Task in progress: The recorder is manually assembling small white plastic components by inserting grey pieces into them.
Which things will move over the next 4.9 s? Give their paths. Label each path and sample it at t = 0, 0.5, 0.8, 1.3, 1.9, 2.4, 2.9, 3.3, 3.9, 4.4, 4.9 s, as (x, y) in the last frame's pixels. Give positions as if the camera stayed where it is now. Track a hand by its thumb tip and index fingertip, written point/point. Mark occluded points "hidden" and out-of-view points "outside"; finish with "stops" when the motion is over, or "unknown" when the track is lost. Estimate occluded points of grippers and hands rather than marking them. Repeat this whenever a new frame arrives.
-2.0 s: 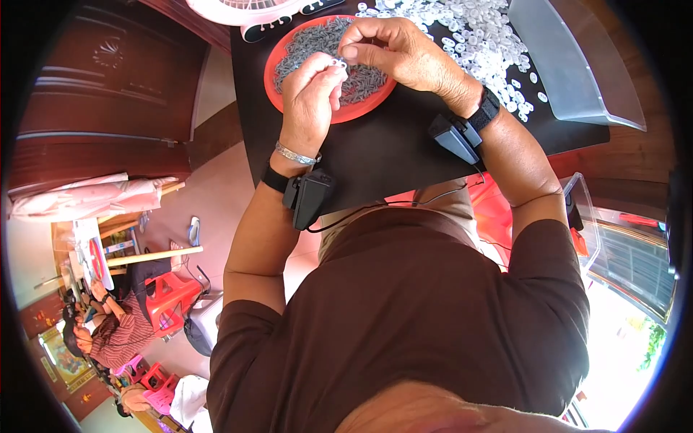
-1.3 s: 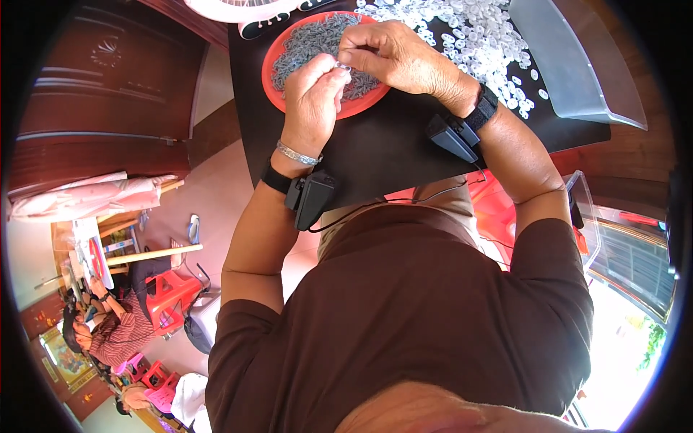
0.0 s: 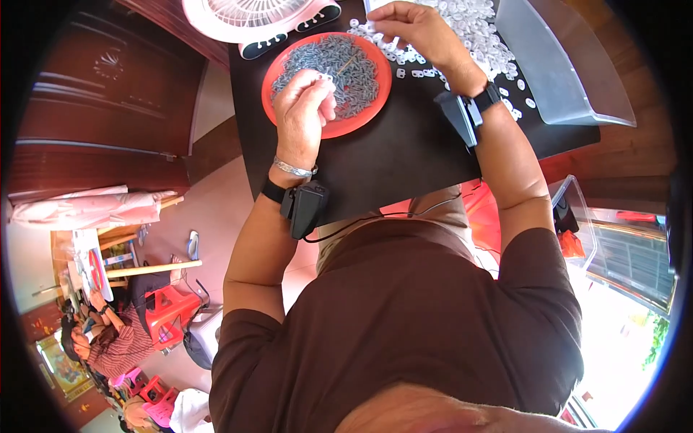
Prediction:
small white plastic piece: (328, 78) (315, 73) (316, 73) (316, 73) (329, 79) (330, 80) (331, 80) (333, 81) (336, 82) (328, 78) (334, 80)
small white plastic piece: (370, 24) (329, 73) (331, 76) (330, 79) (332, 63) (333, 63) (333, 63) (336, 63) (341, 75) (338, 55) (335, 65)
left hand: (326, 81)/(332, 89) (312, 74)/(327, 81) (312, 74)/(326, 80) (312, 74)/(326, 81) (328, 80)/(333, 89) (330, 82)/(335, 90) (331, 83)/(336, 91) (332, 82)/(337, 91) (335, 84)/(341, 90) (328, 80)/(333, 91) (334, 82)/(337, 95)
right hand: (375, 27)/(372, 23) (340, 75)/(330, 67) (344, 76)/(331, 68) (343, 78)/(331, 73) (346, 63)/(335, 57) (347, 64)/(333, 57) (348, 63)/(335, 56) (347, 59)/(338, 59) (345, 71)/(330, 64) (350, 55)/(337, 47) (350, 64)/(335, 57)

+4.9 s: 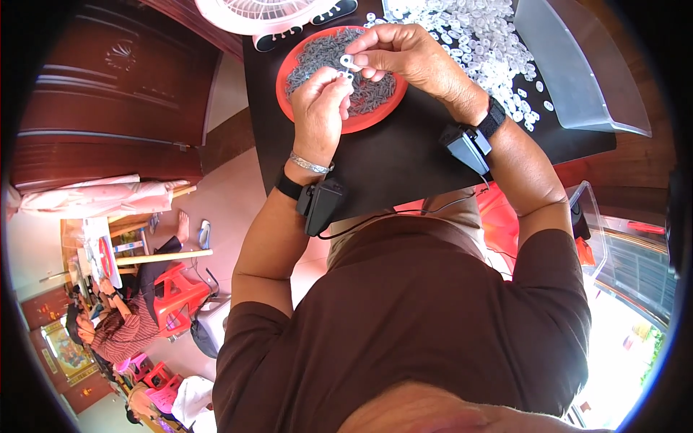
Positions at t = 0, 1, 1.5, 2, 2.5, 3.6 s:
small white plastic piece: (348, 61) (345, 71) (347, 75) hidden hidden hidden
left hand: (347, 78)/(350, 91) (339, 72)/(351, 79) (333, 71)/(348, 84) (329, 74)/(344, 86) (324, 62)/(339, 69) (315, 151)/(304, 138)
right hand: (363, 60)/(348, 52) (351, 91)/(340, 69) (346, 92)/(340, 72) (343, 88)/(337, 77) unknown

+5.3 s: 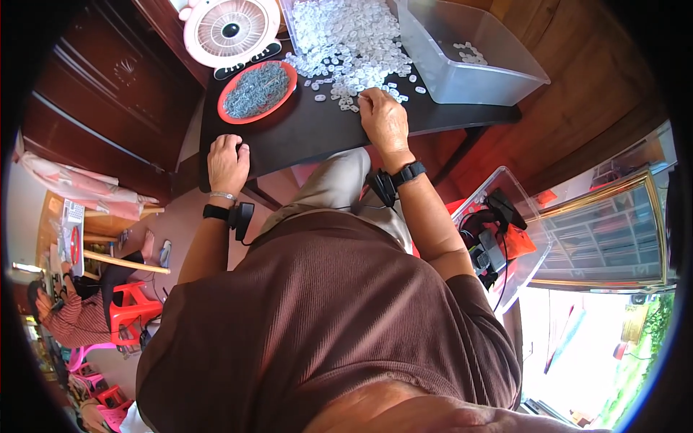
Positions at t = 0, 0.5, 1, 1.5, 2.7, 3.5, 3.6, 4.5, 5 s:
small white plastic piece: hidden hidden (367, 95) (370, 98) (313, 66) hidden hidden (266, 82) (264, 91)
left hand: (244, 146)/(239, 141) (245, 144)/(241, 139) (248, 141)/(243, 140) (250, 148)/(245, 142) (262, 81)/(269, 88) (260, 28)/(273, 39) (252, 16)/(263, 28) (259, 82)/(269, 93) (259, 89)/(266, 96)
right hand: (363, 100)/(366, 98) (370, 96)/(370, 89) (371, 98)/(371, 93) (374, 102)/(375, 94) (319, 67)/(316, 62) (328, 81)/(328, 80) (328, 80)/(329, 80) (274, 80)/(267, 75) (272, 87)/(264, 82)

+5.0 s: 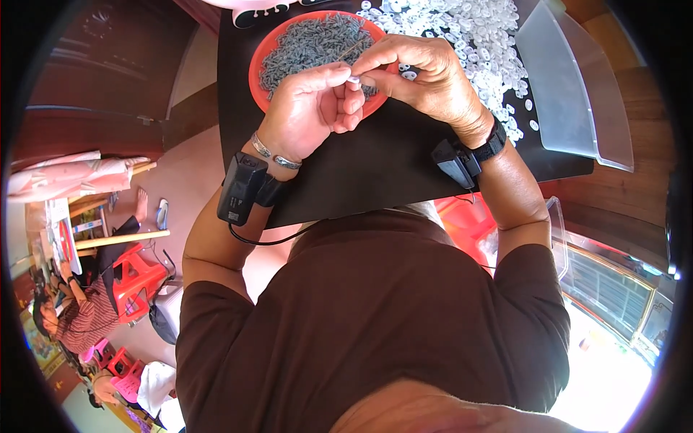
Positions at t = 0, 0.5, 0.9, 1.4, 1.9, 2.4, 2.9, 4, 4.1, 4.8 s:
small white plastic piece: (353, 79) (347, 66) (296, 45) (315, 50) (363, 27) (373, 62) (386, 76) (379, 69) (379, 69) (373, 61)
small grey pin: hidden hidden hidden hidden hidden (378, 46) hidden (376, 62) stops
left hand: (340, 69)/(352, 87) (340, 64)/(350, 80) (293, 46)/(303, 53) (310, 50)/(319, 60) (351, 27)/(361, 44) (367, 59)/(371, 69) (381, 78)/(378, 79) (375, 67)/(376, 75) (374, 66)/(376, 77) (364, 59)/(374, 69)
right hand: (370, 78)/(360, 68) (358, 77)/(351, 59) (364, 82)/(364, 71) (386, 75)/(388, 65) (373, 66)/(385, 60) (384, 43)/(387, 53) (379, 55)/(382, 65) (382, 59)/(380, 62) (380, 63)/(379, 64) (379, 64)/(374, 61)

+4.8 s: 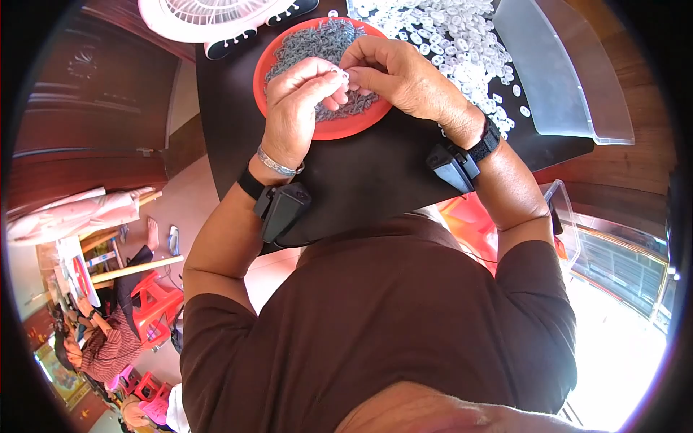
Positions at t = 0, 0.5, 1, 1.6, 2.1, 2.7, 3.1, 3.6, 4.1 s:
small white plastic piece: (343, 75) (344, 76) (351, 84) (330, 69) (338, 73) (345, 79) (346, 82) (351, 88) (339, 77)
small grey pin: hidden hidden hidden (344, 63) (345, 68) (348, 73) (348, 76) (349, 82) hidden
left hand: (333, 74)/(346, 83) (336, 76)/(342, 83) (343, 82)/(347, 91) (323, 66)/(332, 77) (339, 77)/(340, 86) (342, 81)/(341, 89) (343, 85)/(342, 92) (347, 88)/(345, 97) (332, 77)/(333, 90)
right hand: (351, 76)/(346, 73) (355, 66)/(356, 70) (351, 73)/(353, 77) (354, 65)/(350, 64) (355, 69)/(353, 68) (361, 71)/(361, 71) (359, 75)/(362, 75) (356, 76)/(362, 78) (419, 33)/(423, 33)

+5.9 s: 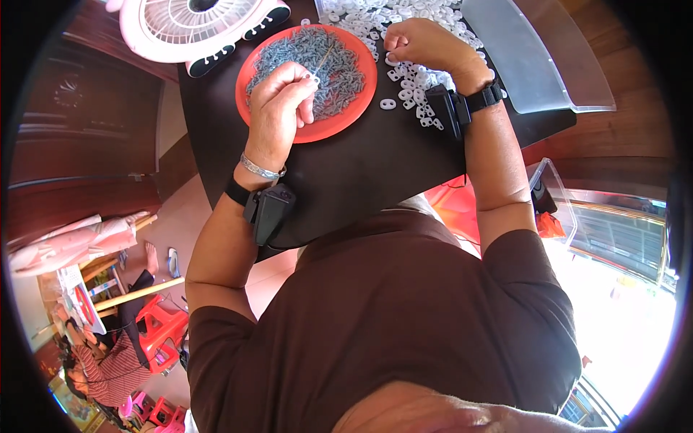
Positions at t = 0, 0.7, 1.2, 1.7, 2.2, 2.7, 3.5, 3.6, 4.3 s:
small white plastic piece: hidden (380, 25) (328, 64) (325, 68) (323, 74) (320, 79) (315, 75) (314, 76) (321, 81)
left hand: (306, 78)/(311, 93) (309, 78)/(313, 90) (313, 80)/(322, 89) (311, 81)/(316, 92) (317, 85)/(318, 99) (317, 86)/(321, 102) (299, 73)/(315, 79) (297, 73)/(314, 79) (304, 79)/(319, 86)
right hand: (393, 56)/(395, 48) (381, 29)/(381, 26) (336, 60)/(324, 54) (334, 67)/(320, 59) (332, 73)/(318, 66) (330, 77)/(317, 72) (316, 95)/(308, 67) (315, 96)/(304, 69) (318, 98)/(309, 72)

